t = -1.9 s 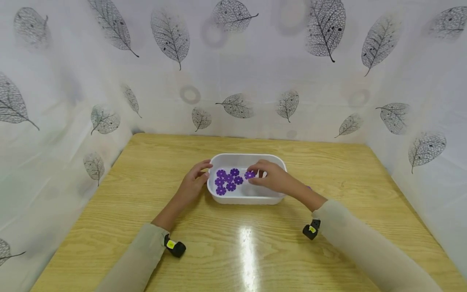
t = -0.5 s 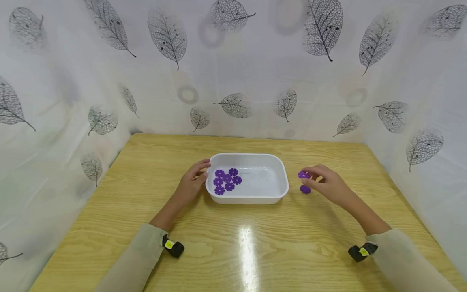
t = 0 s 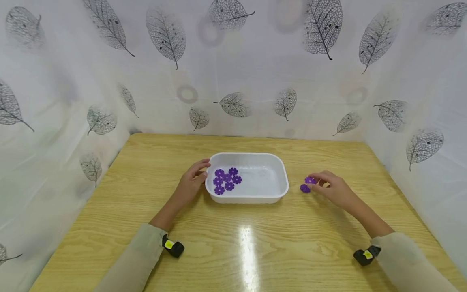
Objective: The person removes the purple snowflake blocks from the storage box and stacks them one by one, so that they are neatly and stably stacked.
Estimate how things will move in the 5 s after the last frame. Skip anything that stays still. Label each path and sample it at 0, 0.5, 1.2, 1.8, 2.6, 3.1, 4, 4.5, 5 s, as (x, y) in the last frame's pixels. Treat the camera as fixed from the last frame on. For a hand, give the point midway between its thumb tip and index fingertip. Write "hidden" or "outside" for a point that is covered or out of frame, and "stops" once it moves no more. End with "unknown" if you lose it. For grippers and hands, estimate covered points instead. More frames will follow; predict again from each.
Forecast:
right hand: (309, 182) (308, 186) (305, 187) (304, 188) (305, 189) (304, 189) (305, 188) (307, 183) (296, 167)

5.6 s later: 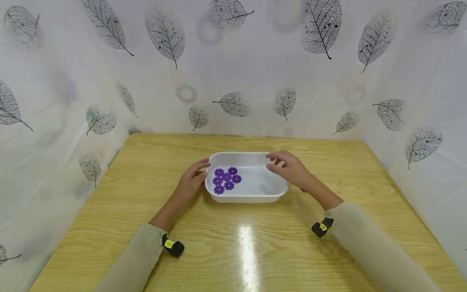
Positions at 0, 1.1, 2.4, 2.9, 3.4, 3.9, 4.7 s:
purple snowflake block: (237, 178) (237, 178) (237, 179) (237, 179) (238, 179) (237, 177) (246, 169)
right hand: (266, 162) (237, 176) (236, 181) (237, 179) (237, 180) (236, 179) (244, 172)

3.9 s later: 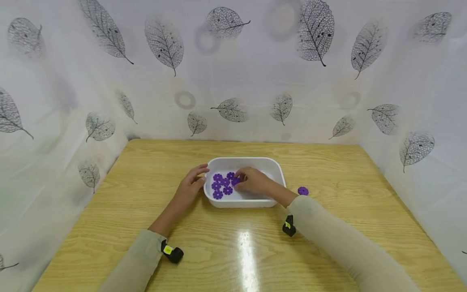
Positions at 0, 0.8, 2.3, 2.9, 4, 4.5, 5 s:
purple snowflake block: (236, 181) (244, 174) (298, 177) (305, 187) stops
right hand: (234, 183) (243, 176) (297, 178) (305, 188) stops

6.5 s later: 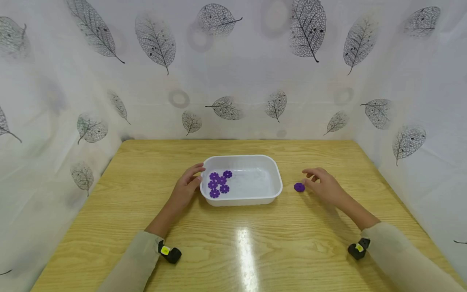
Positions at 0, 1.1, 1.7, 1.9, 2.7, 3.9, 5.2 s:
right hand: (303, 176) (253, 167) (233, 173) (230, 175) (224, 189) stops

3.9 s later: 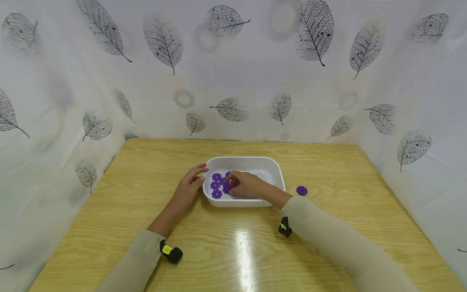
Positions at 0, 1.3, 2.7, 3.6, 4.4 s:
purple snowflake block: (227, 189) (227, 188) (243, 173) (273, 171) (298, 177)
right hand: (227, 189) (226, 190) (242, 174) (272, 172) (298, 178)

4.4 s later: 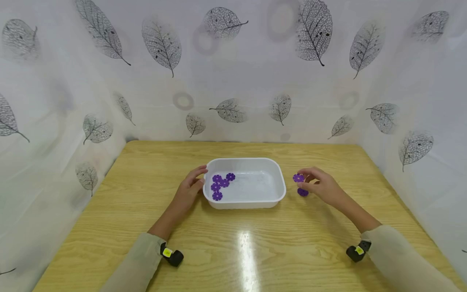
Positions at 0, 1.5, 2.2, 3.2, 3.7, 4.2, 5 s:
purple snowflake block: (298, 178) (303, 190) stops
right hand: (298, 179) (304, 191) stops

